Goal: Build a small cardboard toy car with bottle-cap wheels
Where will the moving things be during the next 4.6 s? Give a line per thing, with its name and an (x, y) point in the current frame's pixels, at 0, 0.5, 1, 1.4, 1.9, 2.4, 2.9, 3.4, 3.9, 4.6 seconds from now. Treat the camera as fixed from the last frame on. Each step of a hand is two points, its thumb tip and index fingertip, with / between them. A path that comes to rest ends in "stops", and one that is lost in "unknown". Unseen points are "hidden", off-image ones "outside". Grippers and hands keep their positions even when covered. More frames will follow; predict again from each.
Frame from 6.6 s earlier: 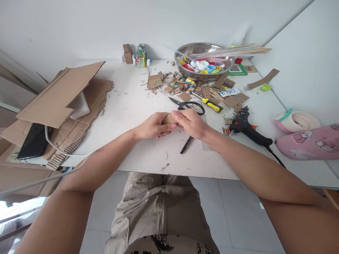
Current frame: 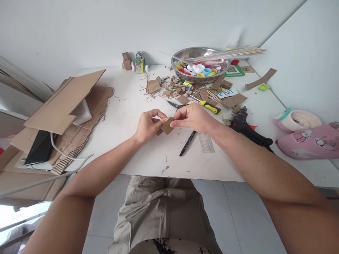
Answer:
small brown cardboard strip: (166, 126) (166, 123) (167, 114) (167, 117) stops
left hand: (179, 118)/(163, 121) (171, 116)/(160, 120) (167, 118)/(163, 112) (164, 122)/(164, 117) (165, 122)/(164, 117) (163, 122)/(163, 117) (162, 122)/(163, 117) (161, 123)/(164, 118) (160, 124)/(165, 119) (163, 122)/(165, 115)
right hand: (164, 128)/(171, 124) (165, 127)/(155, 117) (165, 120)/(166, 109) (165, 122)/(163, 113) (165, 122)/(162, 113) (167, 121)/(162, 114) (165, 121)/(163, 114) stops

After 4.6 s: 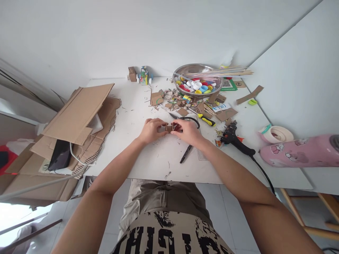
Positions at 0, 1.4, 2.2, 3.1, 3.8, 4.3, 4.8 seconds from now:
small brown cardboard strip: (169, 128) (170, 122) (169, 120) stops
left hand: (166, 132)/(167, 125) (169, 125)/(170, 121) (164, 119)/(170, 117) (164, 121)/(165, 124) (168, 124)/(165, 123) (168, 126)/(165, 124) (164, 119)/(163, 126)
right hand: (168, 132)/(167, 126) (165, 123)/(165, 119) (167, 122)/(172, 119) (166, 125)/(172, 127) (164, 124)/(175, 131) (163, 126)/(179, 133) (165, 125)/(175, 129)

